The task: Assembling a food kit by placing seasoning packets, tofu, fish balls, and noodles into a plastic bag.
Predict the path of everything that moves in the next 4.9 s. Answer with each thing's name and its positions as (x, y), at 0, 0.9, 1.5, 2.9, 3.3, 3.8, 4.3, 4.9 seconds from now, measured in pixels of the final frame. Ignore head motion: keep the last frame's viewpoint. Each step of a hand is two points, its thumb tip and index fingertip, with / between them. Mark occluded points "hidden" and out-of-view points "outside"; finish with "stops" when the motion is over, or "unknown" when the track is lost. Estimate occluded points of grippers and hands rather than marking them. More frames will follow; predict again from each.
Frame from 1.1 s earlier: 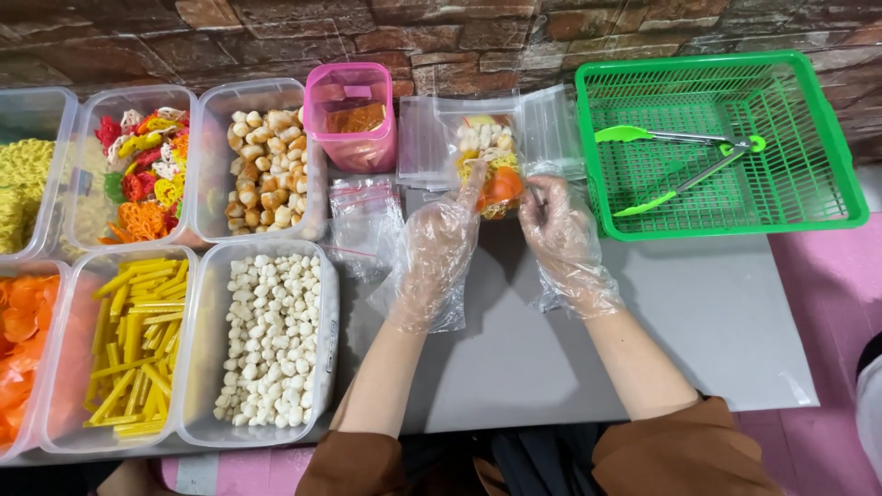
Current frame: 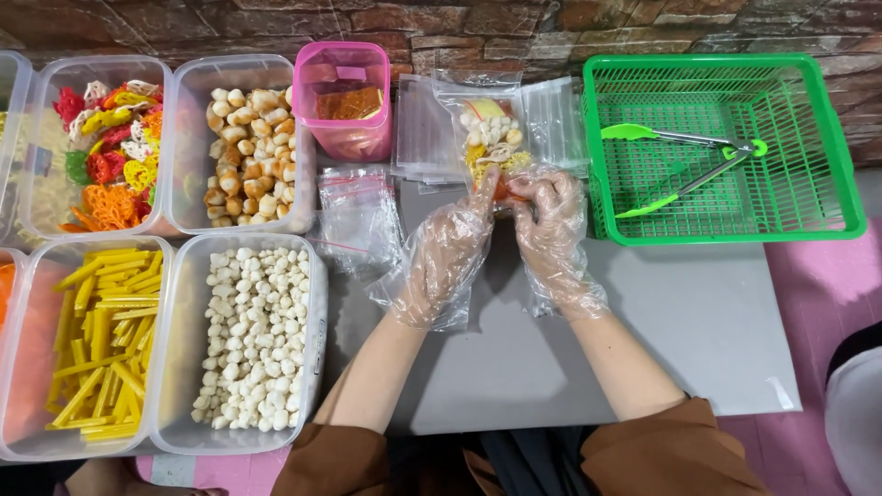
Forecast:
clear plastic bag filled with food kit ingredients: (491, 145) (483, 144) (482, 138) (497, 178) (503, 189) (487, 217) (481, 212) (495, 230)
left hand: (486, 223)/(491, 175) (454, 202)/(434, 179) (459, 173)/(458, 181) (460, 184)/(456, 180) (458, 177)/(463, 194) (446, 177)/(448, 197) (446, 176)/(446, 193) (483, 181)/(471, 180)
right hand: (508, 196)/(514, 195) (518, 200)/(519, 176) (519, 201)/(514, 165) (547, 179)/(533, 196) (528, 192)/(533, 201) (521, 197)/(517, 213) (508, 190)/(508, 201) (536, 235)/(546, 237)

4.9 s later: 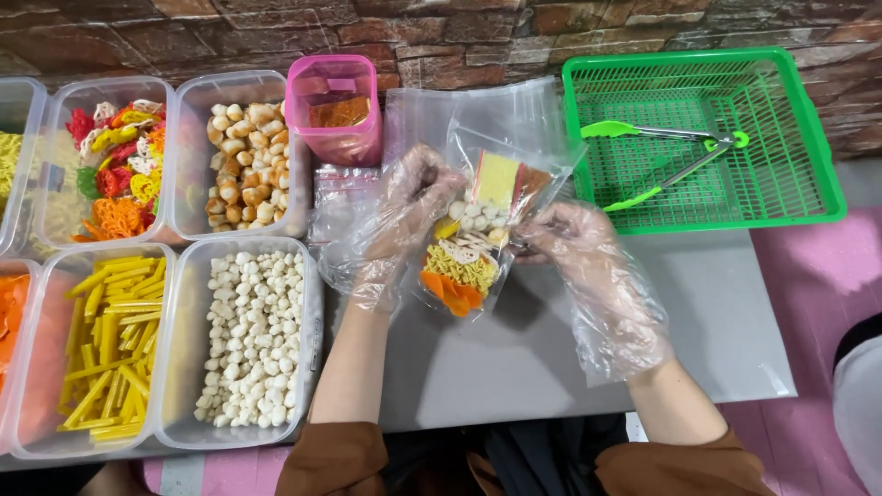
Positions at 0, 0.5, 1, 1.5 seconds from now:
clear plastic bag filled with food kit ingredients: (478, 223) (756, 63) (671, 47) (649, 49)
left hand: (462, 174)/(451, 175) (592, 200)/(591, 189) (591, 209)/(606, 193) (588, 203)/(608, 187)
right hand: (519, 227)/(529, 230) (829, 119)/(855, 86) (703, 62)/(706, 24) (672, 57)/(673, 42)

